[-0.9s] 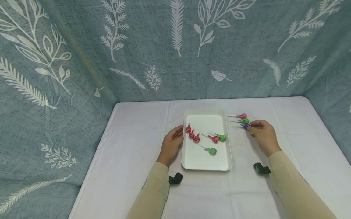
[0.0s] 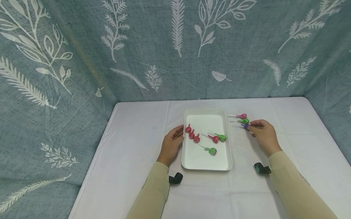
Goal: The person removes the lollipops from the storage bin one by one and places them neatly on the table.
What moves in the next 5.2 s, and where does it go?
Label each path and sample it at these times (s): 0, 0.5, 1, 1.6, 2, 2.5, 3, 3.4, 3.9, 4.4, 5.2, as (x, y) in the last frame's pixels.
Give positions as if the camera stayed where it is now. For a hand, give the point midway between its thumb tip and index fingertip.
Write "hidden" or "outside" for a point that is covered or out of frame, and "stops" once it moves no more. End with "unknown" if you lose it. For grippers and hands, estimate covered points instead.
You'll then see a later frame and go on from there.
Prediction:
right hand: (240, 124) (241, 122) (239, 120) (229, 120) (221, 120) (212, 121) (204, 122) (198, 125) (195, 124) (192, 126) (186, 134)

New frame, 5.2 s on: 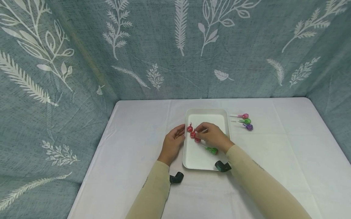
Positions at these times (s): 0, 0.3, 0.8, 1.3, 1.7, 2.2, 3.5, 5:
red lollipop: (197, 139) (197, 139) (197, 138) (196, 135) (200, 130) (204, 127) (218, 124) (232, 127)
right hand: (188, 133) (186, 136) (187, 139) (187, 135) (190, 131) (194, 127) (209, 122) (222, 125)

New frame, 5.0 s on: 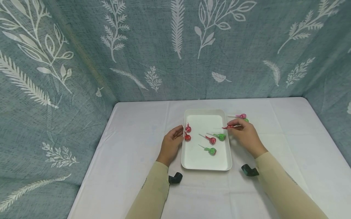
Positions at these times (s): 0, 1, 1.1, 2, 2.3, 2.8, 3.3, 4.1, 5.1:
red lollipop: (229, 128) (236, 129) (237, 130) (240, 132) (242, 132) stops
right hand: (220, 126) (226, 127) (226, 127) (230, 129) (232, 129) (235, 131) (237, 129) stops

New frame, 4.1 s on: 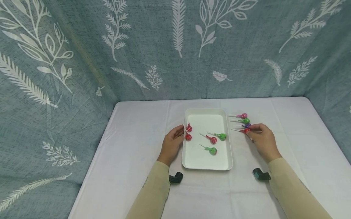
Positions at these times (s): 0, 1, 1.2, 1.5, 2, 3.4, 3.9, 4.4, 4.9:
right hand: (238, 129) (240, 127) (240, 126) (238, 123) (231, 117) (205, 116) (199, 119) (195, 121) (188, 126)

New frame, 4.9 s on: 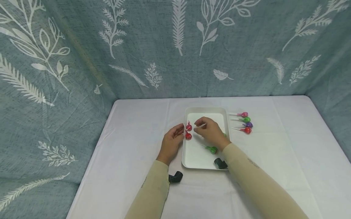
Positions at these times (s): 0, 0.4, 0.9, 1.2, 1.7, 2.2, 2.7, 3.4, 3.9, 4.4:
red lollipop: (188, 136) (188, 136) (187, 136) (188, 136) (190, 134) (195, 129) (194, 125) (200, 124) (205, 123) (212, 119)
right hand: (187, 126) (182, 131) (180, 135) (180, 136) (182, 135) (184, 127) (185, 127) (189, 125) (195, 123) (202, 119)

